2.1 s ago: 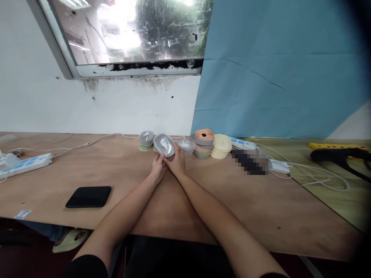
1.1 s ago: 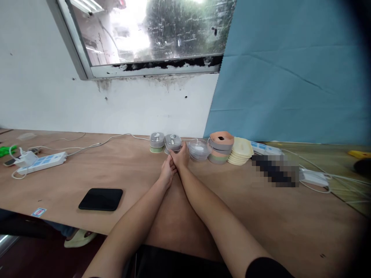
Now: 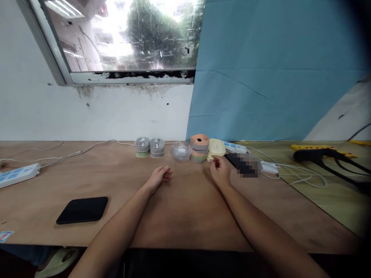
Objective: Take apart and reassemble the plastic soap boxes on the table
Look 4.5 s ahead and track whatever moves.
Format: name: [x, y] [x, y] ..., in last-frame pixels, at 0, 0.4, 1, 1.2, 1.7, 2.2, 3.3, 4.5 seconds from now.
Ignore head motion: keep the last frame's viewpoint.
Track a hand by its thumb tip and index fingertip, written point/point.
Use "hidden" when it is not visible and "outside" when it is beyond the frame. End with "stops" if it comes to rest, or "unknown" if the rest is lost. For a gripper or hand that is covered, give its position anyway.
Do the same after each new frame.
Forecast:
cream soap box tray: [217, 145] [217, 145] [218, 147] [219, 148] [221, 144] [216, 139] [179, 171] [182, 187]
pink soap box body: [199, 140] [199, 140] [199, 140] [199, 140] [199, 140] [199, 140] [199, 140] [183, 171]
left hand: [169, 166]/[170, 170] [171, 169]/[171, 172] [180, 186]/[180, 180] [180, 185]/[180, 181] [179, 185]/[179, 181] [179, 185]/[178, 177] [169, 173]/[167, 163] [170, 172]/[168, 164]
right hand: [208, 162]/[207, 158] [222, 157]/[224, 151] [222, 156]/[222, 155] [224, 156]/[223, 154] [227, 155]/[226, 154] [219, 158]/[219, 156] [208, 143]/[207, 136] [198, 173]/[194, 168]

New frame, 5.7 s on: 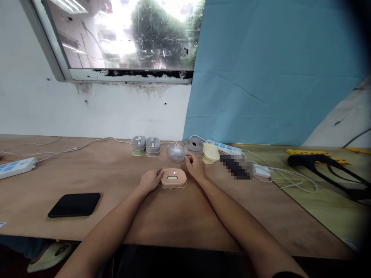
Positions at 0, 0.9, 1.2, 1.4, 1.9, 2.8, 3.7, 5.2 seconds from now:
clear soap box lid: [176, 150] [178, 150] [178, 148] [179, 147] [171, 169] [174, 172] [174, 174] [167, 171]
left hand: [164, 172]/[165, 172] [153, 165]/[153, 167] [152, 166]/[152, 168] [151, 166]/[152, 169] [157, 174]/[150, 157] [161, 169]/[158, 176] [163, 169]/[162, 172] [164, 171]/[160, 163]
right hand: [186, 158]/[186, 158] [182, 155]/[182, 152] [182, 155]/[182, 154] [183, 155]/[184, 153] [185, 180]/[183, 176] [185, 165]/[187, 176] [185, 169]/[188, 179] [173, 183]/[173, 168]

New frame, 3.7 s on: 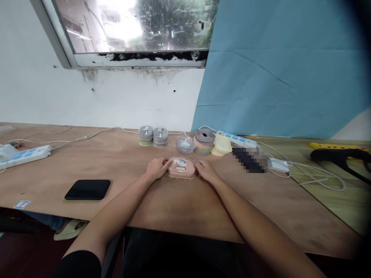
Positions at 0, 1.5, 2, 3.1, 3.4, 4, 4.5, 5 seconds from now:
pink soap box body: [181, 169] [176, 167] [176, 167] [175, 166] [175, 166] [175, 163] [170, 162] [152, 155]
clear soap box lid: [181, 164] [174, 161] [176, 162] [175, 162] [175, 161] [175, 158] [169, 156] [151, 151]
left hand: [171, 160]/[170, 163] [171, 161]/[167, 154] [171, 162]/[168, 156] [171, 176]/[169, 156] [171, 175]/[169, 155] [169, 170]/[168, 154] [172, 165]/[167, 154] [157, 155]/[149, 147]
right hand: [194, 160]/[196, 171] [181, 174]/[181, 159] [181, 175]/[182, 156] [183, 173]/[181, 159] [184, 174]/[181, 159] [183, 172]/[181, 155] [181, 175]/[178, 158] [180, 175]/[177, 167]

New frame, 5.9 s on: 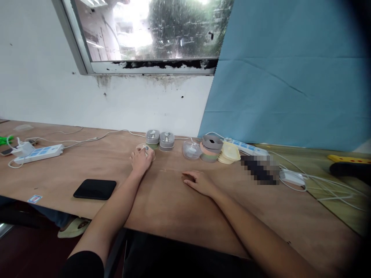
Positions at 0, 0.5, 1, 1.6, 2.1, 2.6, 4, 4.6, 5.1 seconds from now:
cream soap box tray: [231, 151] [231, 151] [231, 151] [230, 149] [231, 151] [238, 142] [184, 178] [184, 178] [182, 183]
grey soap box body: [212, 141] [212, 141] [212, 141] [212, 141] [212, 141] [212, 141] [212, 141] [204, 142] [182, 168]
left hand: [151, 152]/[145, 149] [160, 157]/[157, 150] [164, 162]/[161, 152] [163, 164]/[161, 155] [163, 164]/[161, 156] [163, 162]/[161, 155] [180, 180]/[178, 166] [177, 172]/[173, 156] [172, 168]/[172, 158]
right hand: [186, 181]/[182, 173] [186, 180]/[182, 173] [200, 166]/[198, 160] [226, 160]/[233, 155] [233, 161]/[233, 159] [233, 157]/[235, 156] [212, 152]/[216, 143] [210, 161]/[210, 158] [197, 173]/[196, 167]

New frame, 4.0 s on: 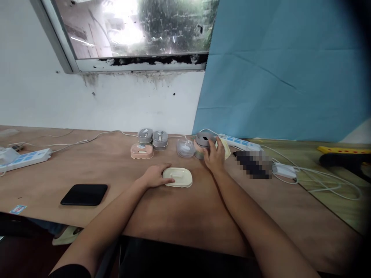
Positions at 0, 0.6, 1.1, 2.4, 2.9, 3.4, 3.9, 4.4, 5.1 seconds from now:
grey soap box body: [205, 138] [197, 140] [175, 167] [176, 174] stops
clear soap box lid: [185, 148] [185, 148] [185, 148] [185, 148] [186, 143] [171, 164] [177, 164] [176, 170] [176, 169]
left hand: [173, 180]/[172, 165] [170, 172]/[166, 155] [165, 168]/[165, 157] [167, 167]/[167, 169] [167, 167]/[167, 168] [164, 166]/[162, 152] [167, 169]/[163, 152] [169, 173]/[168, 163] [170, 187]/[169, 158]
right hand: [205, 149]/[209, 140] [203, 159]/[203, 156] [190, 172]/[190, 165] [195, 153]/[195, 145] [192, 154]/[189, 153] [189, 171]/[186, 165] [192, 160]/[189, 154] [187, 163]/[184, 166] [185, 163]/[184, 167]

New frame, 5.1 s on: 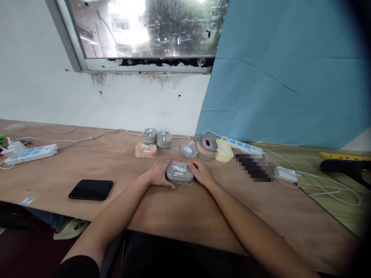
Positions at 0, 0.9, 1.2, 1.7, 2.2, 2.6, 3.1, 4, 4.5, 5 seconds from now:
grey soap box body: [180, 174] [180, 160] [177, 159] [147, 145] stops
clear soap box lid: [180, 169] [181, 156] [178, 156] [147, 141] stops
cream soap box tray: [224, 148] [224, 148] [224, 148] [224, 148] [224, 148] [224, 148] [224, 148] [225, 147] [233, 138] [186, 150]
left hand: [174, 186]/[173, 158] [174, 170]/[170, 150] [173, 168]/[172, 152] [147, 152]/[141, 140] [150, 153]/[135, 140] [148, 151]/[131, 141] [146, 151]/[131, 141] [170, 170]/[170, 166] [169, 170]/[169, 165] [169, 169]/[167, 155]
right hand: [189, 163]/[188, 167] [191, 157]/[189, 161] [190, 157]/[186, 161] [185, 159]/[182, 159] [184, 160]/[181, 161] [185, 161]/[182, 161] [214, 153]/[210, 153] [223, 156]/[223, 155] [231, 152]/[231, 151] [196, 164]/[196, 161]

